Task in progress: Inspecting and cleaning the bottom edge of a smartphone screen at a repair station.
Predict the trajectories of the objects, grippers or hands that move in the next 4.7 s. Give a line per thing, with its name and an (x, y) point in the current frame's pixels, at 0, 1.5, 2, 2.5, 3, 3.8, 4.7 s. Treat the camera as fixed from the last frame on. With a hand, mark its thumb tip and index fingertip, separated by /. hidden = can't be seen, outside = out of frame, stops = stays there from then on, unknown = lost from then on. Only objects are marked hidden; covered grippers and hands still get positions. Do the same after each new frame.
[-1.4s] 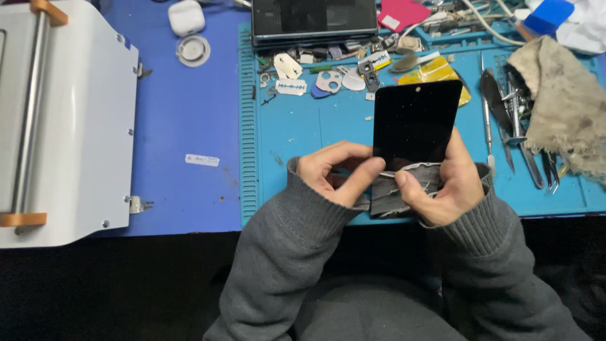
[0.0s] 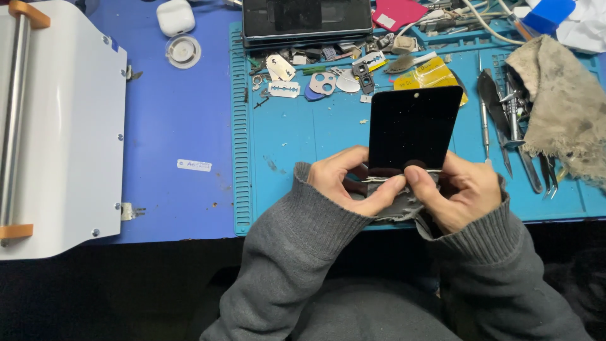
black smartphone screen panel: (409, 150) (396, 161) (397, 155) (387, 164) stops
left hand: (400, 179)/(386, 176) (411, 171)/(395, 161) (408, 165)/(391, 149) (396, 174)/(391, 153) (394, 174)/(386, 165) (400, 168)/(394, 155) (401, 179)/(395, 156)
right hand: (413, 171)/(410, 160) (428, 173)/(401, 135) (416, 168)/(399, 146) (405, 179)/(392, 150) (409, 173)/(404, 178) (411, 175)/(407, 180) (417, 179)/(414, 182)

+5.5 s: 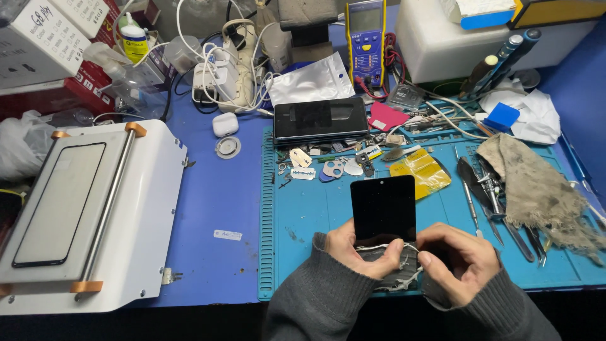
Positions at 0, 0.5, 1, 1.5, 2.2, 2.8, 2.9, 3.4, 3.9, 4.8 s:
right hand: (421, 252)/(414, 247) (415, 243)/(418, 249) (417, 242)/(414, 248) (416, 249)/(411, 246) (415, 248)/(414, 249) (414, 244)/(416, 248) (414, 245)/(414, 247) (411, 240)/(421, 250) (412, 249)/(407, 241) (409, 240)/(412, 247)

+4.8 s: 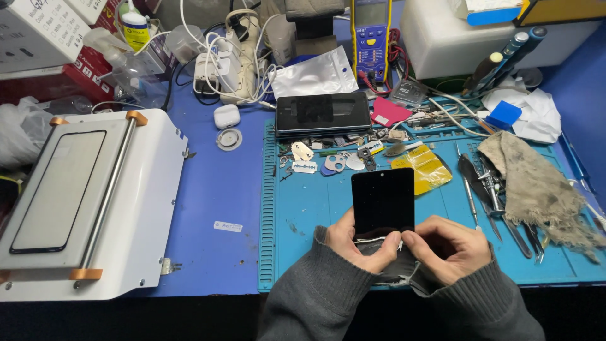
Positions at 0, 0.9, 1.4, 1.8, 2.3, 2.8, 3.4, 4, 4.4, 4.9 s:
left hand: (397, 235)/(390, 213) (401, 238)/(392, 216) (398, 247)/(390, 218) (402, 242)/(394, 222) (396, 245)/(396, 225) (399, 243)/(397, 228) (400, 240)/(392, 227) (397, 235)/(376, 209) (397, 242)/(361, 201) (392, 235)/(372, 211)
right hand: (407, 235)/(410, 243) (413, 242)/(407, 239) (412, 239)/(413, 247) (414, 245)/(411, 245) (413, 239)/(414, 247) (411, 247)/(409, 246) (412, 246)/(414, 249) (413, 244)/(411, 246) (410, 250)/(409, 241) (405, 247)/(407, 243)

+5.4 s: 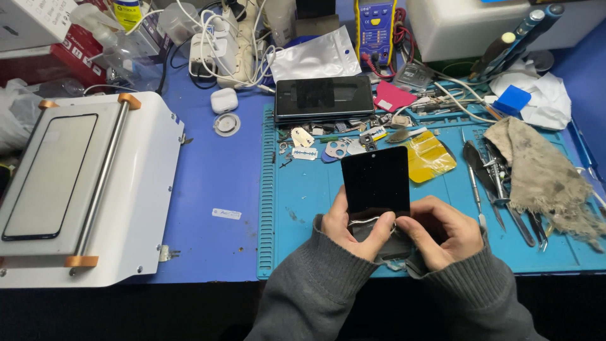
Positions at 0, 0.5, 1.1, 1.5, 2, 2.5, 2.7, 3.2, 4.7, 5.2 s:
black smartphone screen panel: (379, 204) (383, 190) (385, 192) (383, 176) (384, 169) (380, 182) (381, 187) stops
left hand: (388, 213)/(374, 184) (391, 203)/(377, 185) (393, 206)/(380, 191) (379, 192)/(364, 174) (366, 187)/(366, 179) (378, 195)/(369, 187) (391, 196)/(378, 181) (385, 197)/(370, 174) (385, 201)/(385, 183) (387, 196)/(385, 186)
right hand: (401, 220)/(404, 218) (402, 203)/(402, 200) (403, 211)/(402, 209) (404, 202)/(404, 192) (401, 204)/(403, 194) (401, 204)/(405, 201) (398, 205)/(396, 197) (397, 198)/(400, 207) (398, 202)/(393, 200) (400, 204)/(392, 198)

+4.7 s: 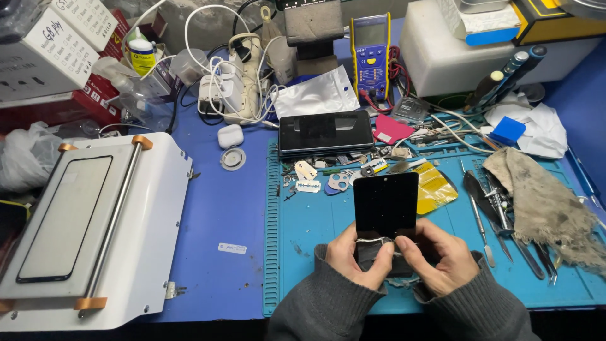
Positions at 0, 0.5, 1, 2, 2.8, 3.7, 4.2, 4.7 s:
left hand: (388, 245)/(387, 224) (390, 239)/(388, 228) (388, 235)/(384, 228) (381, 228)/(382, 224) (382, 237)/(379, 228) (386, 243)/(378, 236) (390, 239)/(385, 223) (388, 235)/(387, 228)

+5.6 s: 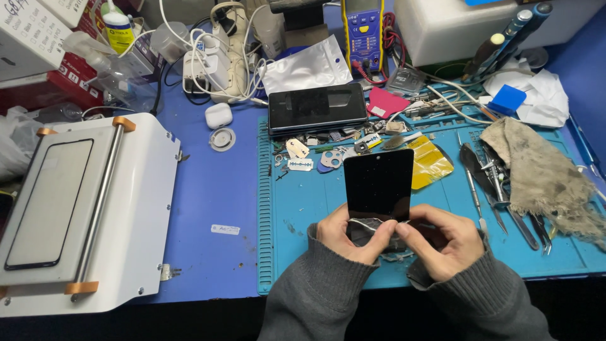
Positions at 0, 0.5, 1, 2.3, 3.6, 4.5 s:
left hand: (391, 220)/(384, 214) (380, 212)/(372, 196) (378, 216)/(376, 204) (366, 215)/(366, 213) (364, 214)/(363, 222) (359, 215)/(364, 208)
right hand: (400, 226)/(400, 227) (404, 226)/(398, 213) (397, 225)/(395, 219) (381, 210)/(386, 181) (384, 215)/(385, 182) (376, 217)/(381, 185)

